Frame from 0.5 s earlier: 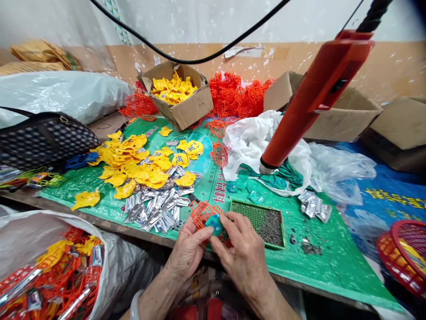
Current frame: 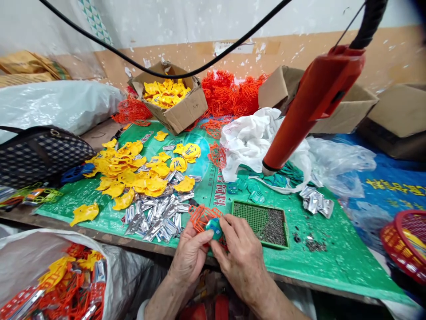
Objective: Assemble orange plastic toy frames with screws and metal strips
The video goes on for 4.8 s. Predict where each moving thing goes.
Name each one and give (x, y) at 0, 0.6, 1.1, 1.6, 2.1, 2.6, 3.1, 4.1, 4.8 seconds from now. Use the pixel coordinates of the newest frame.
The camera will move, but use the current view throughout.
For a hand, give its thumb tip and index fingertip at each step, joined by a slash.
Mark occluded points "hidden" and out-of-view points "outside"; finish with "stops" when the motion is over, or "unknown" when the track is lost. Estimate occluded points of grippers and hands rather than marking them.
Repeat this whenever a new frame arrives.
red electric screwdriver: (313, 107) (313, 107) (313, 107) (295, 91) (305, 152) (290, 165) (281, 165) (297, 169) (271, 178)
left hand: (214, 229)/(208, 210) (214, 228)/(210, 210) (214, 230)/(209, 208) (214, 231)/(205, 206) (216, 227)/(213, 211) (218, 227)/(214, 212) stops
right hand: (217, 235)/(217, 220) (210, 242)/(213, 221) (311, 164)/(361, 128) (256, 136)/(258, 116) (252, 177)/(261, 171) (247, 182)/(255, 184) (242, 181)/(250, 184) (244, 192)/(258, 166) (221, 204)/(239, 168)

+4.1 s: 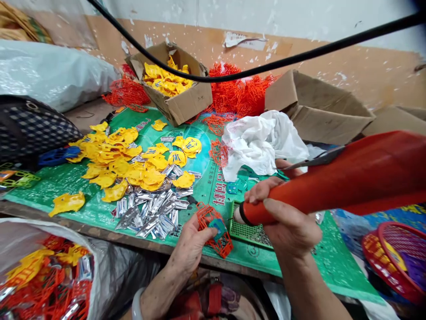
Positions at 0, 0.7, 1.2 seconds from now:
red electric screwdriver: (339, 184) (310, 190) (302, 195)
right hand: (262, 198)/(278, 172) (235, 209)/(256, 172) (223, 215)/(232, 193)

